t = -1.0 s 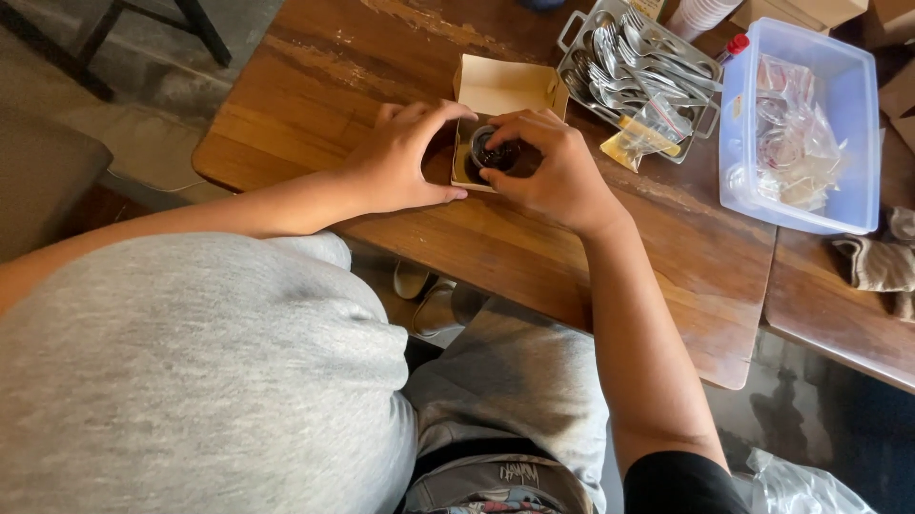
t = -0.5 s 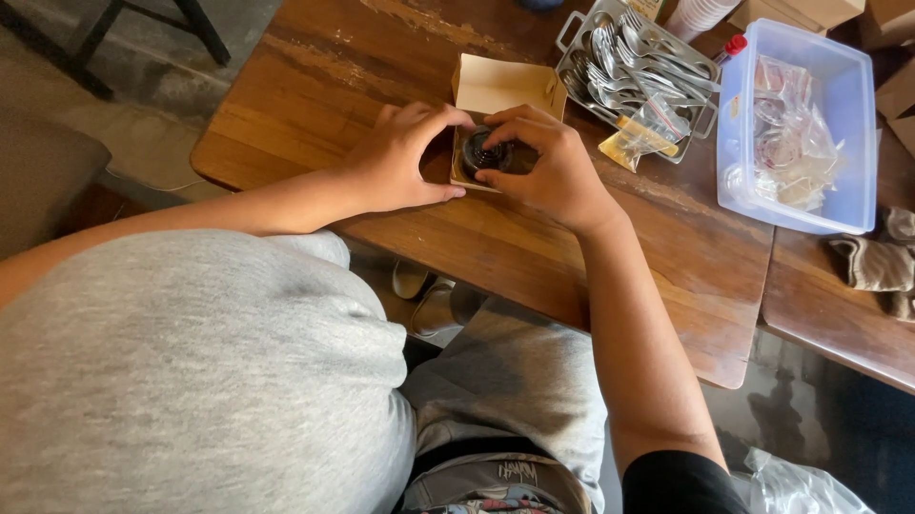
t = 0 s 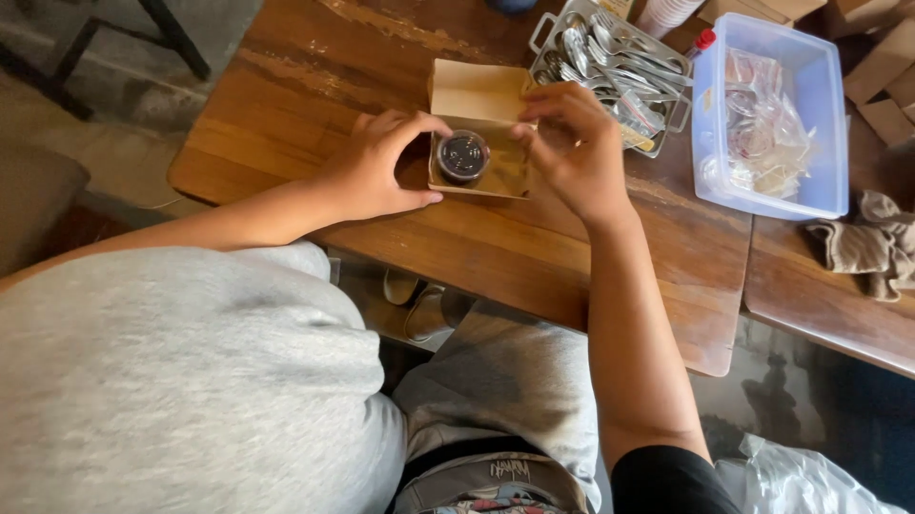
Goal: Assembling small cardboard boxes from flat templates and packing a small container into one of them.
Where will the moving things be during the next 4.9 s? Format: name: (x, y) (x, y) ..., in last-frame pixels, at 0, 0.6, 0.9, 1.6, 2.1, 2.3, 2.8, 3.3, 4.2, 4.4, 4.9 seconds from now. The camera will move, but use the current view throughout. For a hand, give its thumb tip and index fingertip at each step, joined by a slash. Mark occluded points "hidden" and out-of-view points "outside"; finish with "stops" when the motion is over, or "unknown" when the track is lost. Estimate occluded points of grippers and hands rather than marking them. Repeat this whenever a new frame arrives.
small zip bag with yellow contents: (636, 117) (619, 128) (631, 121) (507, 163) (496, 168) (494, 169) (501, 165) (504, 157) (501, 166) stops
left hand: (437, 204)/(446, 140) (433, 202)/(446, 143) (433, 202)/(447, 143) (433, 206)/(448, 147) (430, 206)/(446, 143) (431, 205)/(445, 141) (431, 204)/(445, 141) (435, 202)/(443, 144) (426, 45)/(445, 86) (444, 53)/(434, 51) (453, 99)/(465, 60)
right hand: (507, 142)/(514, 132) (635, 124)/(638, 119) (643, 111)/(643, 107) (509, 145)/(518, 143) (489, 156)/(494, 153) (493, 160)/(498, 156) (511, 163)/(509, 156) (514, 134)/(510, 133) (558, 89)/(549, 113) (554, 84)/(545, 108) (554, 118)/(567, 81)

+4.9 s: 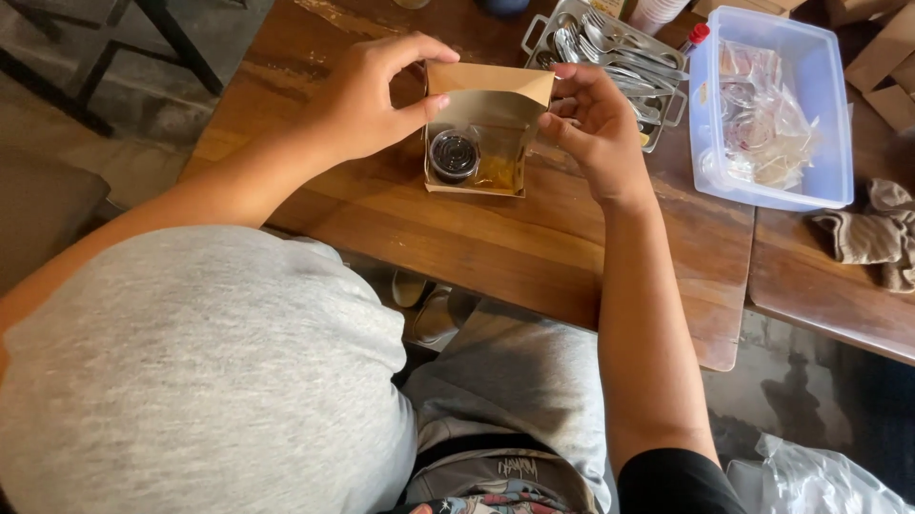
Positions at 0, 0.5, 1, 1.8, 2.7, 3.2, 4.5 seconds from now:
small brown cardboard box: (483, 128) (479, 139) (479, 153) (485, 152) (485, 149) (485, 145) (498, 148)
left hand: (444, 98)/(454, 60) (437, 133)/(454, 90) (430, 171)/(456, 126) (437, 182)/(460, 146) (438, 187)/(462, 150) (442, 190)/(460, 155) (457, 186)/(469, 99)
right hand: (545, 114)/(556, 78) (550, 147)/(544, 101) (539, 192)/(557, 144) (514, 194)/(522, 188) (444, 201)/(454, 213) (465, 210)/(473, 215) (548, 156)/(544, 146)

